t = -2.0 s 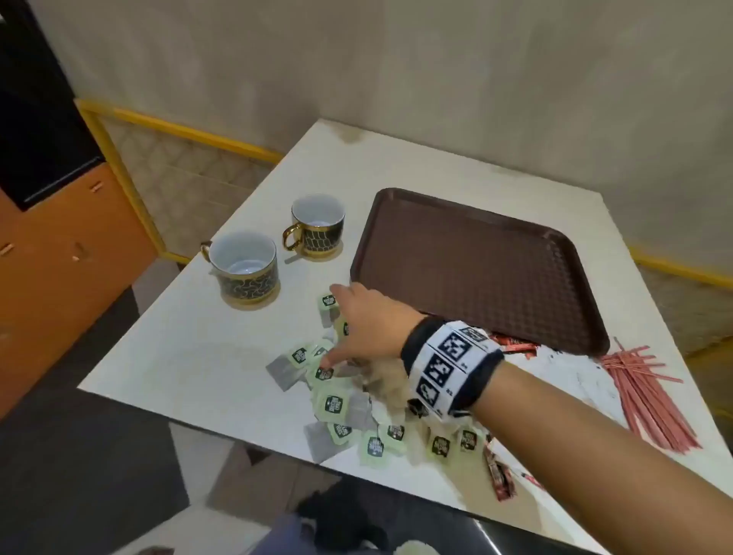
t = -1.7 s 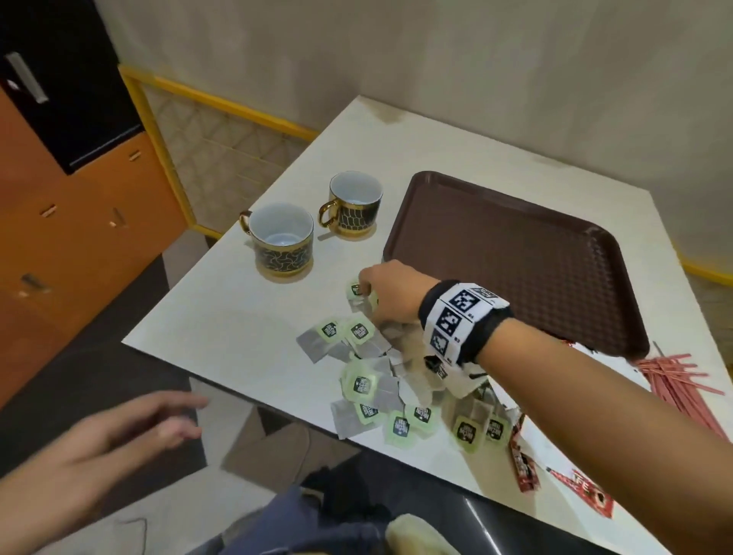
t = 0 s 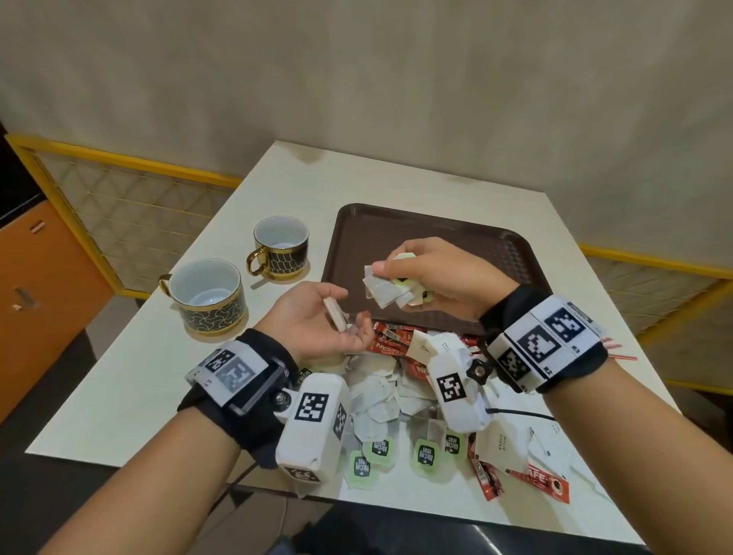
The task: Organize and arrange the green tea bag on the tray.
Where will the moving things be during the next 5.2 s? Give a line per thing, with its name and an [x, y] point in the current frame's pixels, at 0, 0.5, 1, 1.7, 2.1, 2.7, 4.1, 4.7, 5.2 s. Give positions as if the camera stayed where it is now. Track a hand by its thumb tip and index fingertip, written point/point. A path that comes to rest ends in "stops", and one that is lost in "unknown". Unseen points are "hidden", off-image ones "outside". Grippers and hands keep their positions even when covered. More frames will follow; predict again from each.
stack of green tea bags: [336, 314] [368, 314] [365, 320] [334, 316] [334, 318] [331, 332] [227, 333] [223, 334] [247, 326]
left hand: [353, 297]/[361, 298] [360, 248]/[416, 290] [381, 312]/[404, 307] [350, 301]/[371, 297] [353, 292]/[373, 298] [344, 300]/[370, 303] [241, 314]/[259, 305] [238, 315]/[254, 307] [247, 282]/[283, 290]
right hand: [370, 269]/[380, 270] [360, 324]/[352, 259] [384, 273]/[376, 262] [393, 257]/[390, 253] [362, 301]/[353, 300] [359, 308]/[361, 295] [314, 354]/[319, 346] [283, 365]/[281, 360] [275, 317]/[283, 286]

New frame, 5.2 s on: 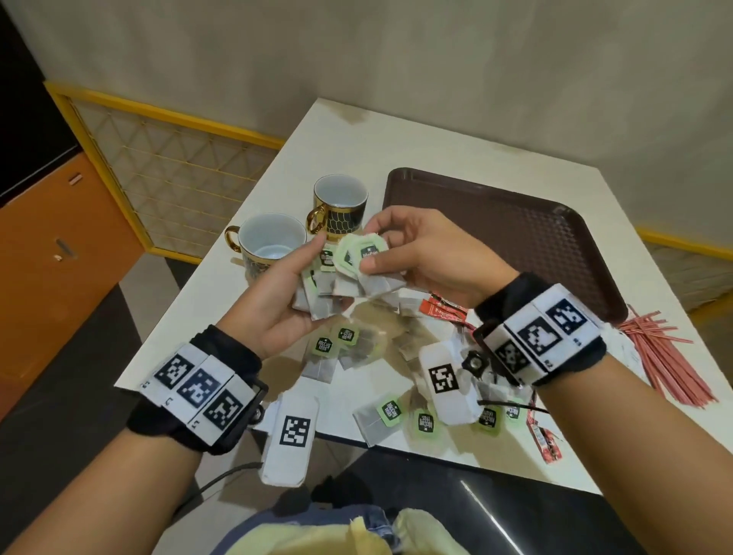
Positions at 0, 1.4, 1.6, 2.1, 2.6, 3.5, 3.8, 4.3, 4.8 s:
stack of green tea bags: [322, 280] [425, 214] [417, 242] [424, 240] [420, 219] [413, 215] stops
green tea bag: [357, 263] [537, 140] [469, 146] [426, 142] [426, 135] stops
green tea bag: [374, 263] [476, 187] [441, 177] [414, 175] [421, 176] [403, 168] [404, 168] [422, 174] [406, 168]
left hand: [326, 235]/[356, 247] [447, 226]/[446, 221] [425, 255]/[421, 255] [435, 248]/[439, 243] [439, 230]/[440, 223] [435, 220]/[431, 214] stops
right hand: [358, 272]/[363, 242] [471, 188]/[477, 177] [434, 182]/[444, 172] [410, 173]/[416, 168] [426, 176]/[432, 169] [398, 186]/[396, 158] [400, 186]/[397, 155] [422, 184]/[421, 164] [403, 187]/[399, 158]

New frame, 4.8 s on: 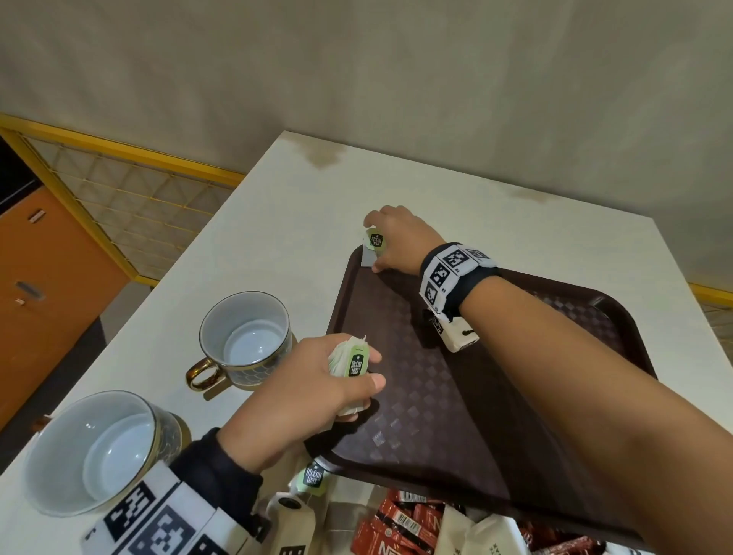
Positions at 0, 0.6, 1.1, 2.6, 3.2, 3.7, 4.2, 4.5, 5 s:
green tea bag: [377, 243] [404, 248] [402, 250] [405, 248] [378, 243] [405, 248] [404, 249] [380, 242] [378, 243]
left hand: [383, 380]/[383, 364] [385, 378]/[383, 363] [385, 380]/[384, 364] [391, 381]/[386, 362] [379, 376]/[379, 359] [381, 373]/[380, 358] [380, 374]/[380, 358] [377, 373]/[377, 357] [384, 367]/[377, 349]
right hand: [372, 271]/[369, 228] [397, 261]/[398, 211] [396, 265]/[398, 231] [401, 268]/[398, 226] [373, 267]/[375, 225] [398, 270]/[405, 221] [400, 273]/[405, 236] [373, 271]/[377, 221] [369, 263]/[375, 221]

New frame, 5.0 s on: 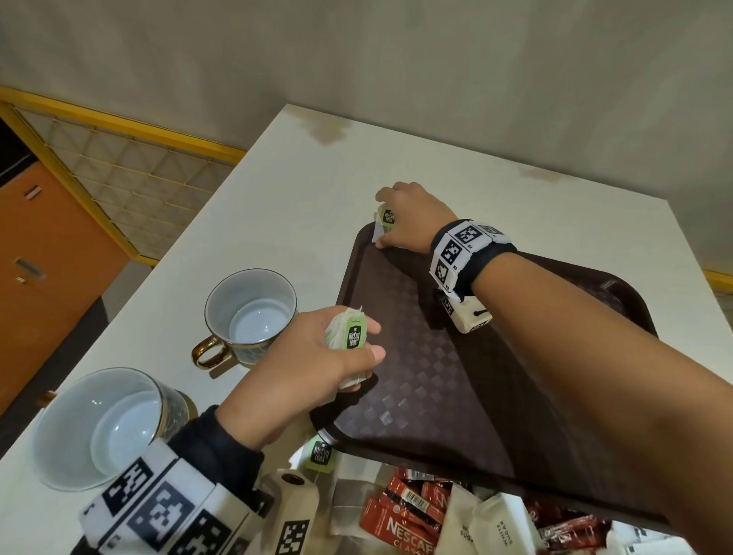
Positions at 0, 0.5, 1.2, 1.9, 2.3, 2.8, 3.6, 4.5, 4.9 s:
stack of green tea bags: [349, 342] [358, 341] [422, 310] [330, 323] [327, 323] [335, 328] [345, 331] [404, 303] [392, 249]
green tea bag: [385, 222] [415, 227] [415, 227] [415, 227] [415, 227] [415, 227] hidden hidden hidden
green tea bag: hidden hidden [577, 314] [398, 244] [385, 230] stops
green tea bag: hidden hidden [545, 288] [409, 242] [396, 230] [412, 244] [412, 235] [432, 238] [432, 238]
green tea bag: hidden hidden hidden hidden hidden hidden hidden [432, 309] [473, 256]
left hand: [394, 347]/[387, 329] [378, 314]/[391, 311] [450, 309]/[460, 278] [366, 309]/[369, 297] [361, 306]/[368, 295] [369, 309]/[373, 295] [378, 309]/[381, 296] [434, 295]/[435, 275] [412, 257]/[406, 242]
right hand: [376, 243]/[382, 199] [409, 221]/[420, 197] [534, 277]/[537, 266] [404, 245]/[417, 235] [392, 228]/[401, 223] [415, 246]/[426, 234] [414, 236]/[432, 212] [448, 280]/[445, 275] [485, 252]/[496, 247]

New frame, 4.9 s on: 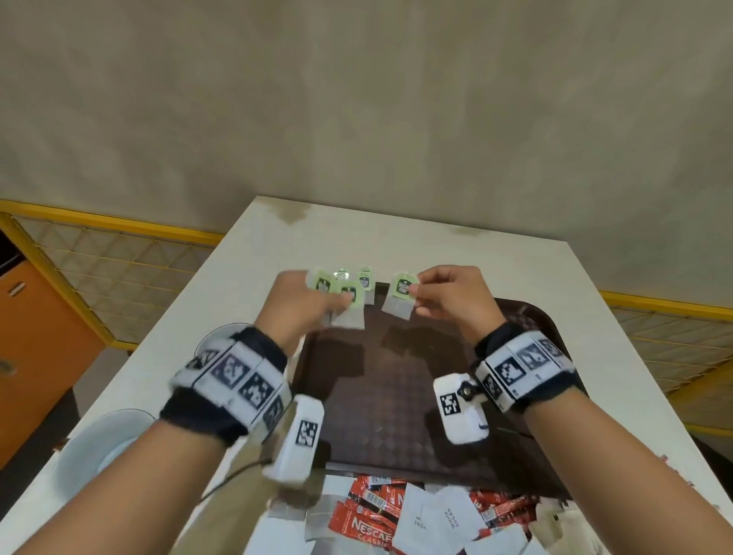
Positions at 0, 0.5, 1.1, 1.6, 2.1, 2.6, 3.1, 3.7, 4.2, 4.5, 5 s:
stack of green tea bags: [337, 295] hidden hidden [341, 271] hidden hidden hidden hidden hidden hidden hidden
green tea bag: [401, 295] [362, 296] [361, 296] [364, 295] [364, 295] hidden hidden hidden hidden hidden hidden
green tea bag: [349, 304] [340, 292] [342, 295] [340, 297] [340, 297] hidden hidden hidden hidden hidden hidden
green tea bag: hidden hidden hidden hidden [332, 269] [339, 308] stops
green tea bag: hidden hidden hidden hidden [364, 260] [367, 304] [359, 301] stops
bunch of green tea bags: hidden hidden hidden hidden hidden hidden hidden hidden hidden outside [335, 493]
left hand: [352, 299]/[346, 289] [344, 284]/[323, 279] [343, 290]/[323, 280] [346, 259]/[354, 259] [333, 263]/[341, 261] [328, 294]/[327, 291] [326, 296]/[323, 285] [350, 282]/[342, 268] outside/[242, 527] outside/[254, 551] outside/[258, 508]
right hand: [408, 291]/[415, 287] [370, 293]/[371, 289] [369, 295]/[375, 289] [344, 265]/[349, 259] [369, 262]/[372, 257] [376, 302]/[377, 292] [368, 302]/[370, 293] [378, 283]/[388, 281] outside/[322, 551] outside [344, 482]/[332, 477]

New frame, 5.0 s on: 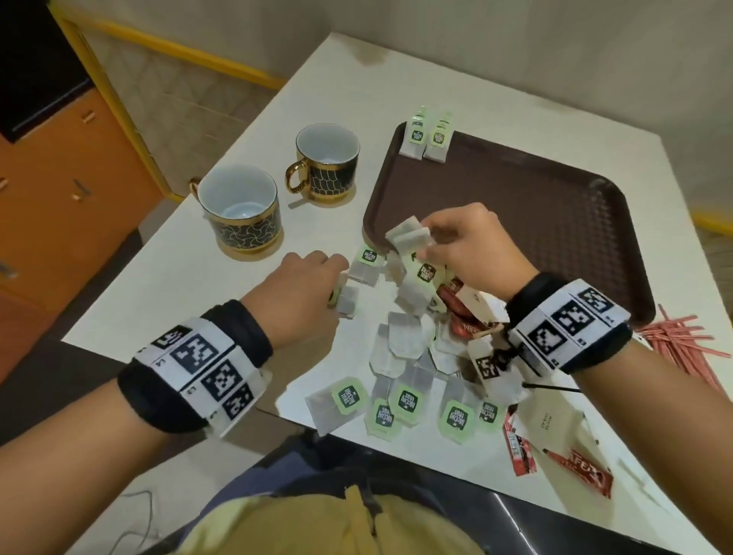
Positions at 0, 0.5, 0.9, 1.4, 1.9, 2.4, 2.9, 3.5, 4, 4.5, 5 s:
bunch of green tea bags: [415, 261] [398, 217] [282, 238] [255, 280] [340, 265] [343, 273] [331, 278] [347, 279] [322, 257] [311, 259] [368, 239]
green tea bag: [344, 300] [332, 294] [332, 294] [317, 313] [322, 231] hidden hidden hidden hidden hidden hidden
green tea bag: hidden hidden hidden hidden hidden hidden hidden hidden [360, 339] [367, 329] [398, 182]
left hand: [339, 313]/[345, 270] [439, 202]/[436, 184] [304, 219]/[322, 201] [263, 247]/[285, 234] [328, 203]/[382, 231] [357, 257]/[374, 234] [336, 254]/[354, 242] [358, 235]/[392, 247] [337, 264]/[354, 220] [324, 258]/[342, 237] [369, 203]/[394, 201]
right hand: [423, 254]/[414, 248] [407, 200]/[404, 192] [354, 220]/[360, 208] [333, 308]/[307, 295] [333, 253]/[340, 229] [432, 301]/[441, 263] [371, 437]/[377, 384] [364, 301]/[350, 246] [415, 297]/[392, 250] [395, 325]/[389, 330] [423, 201]/[399, 184]

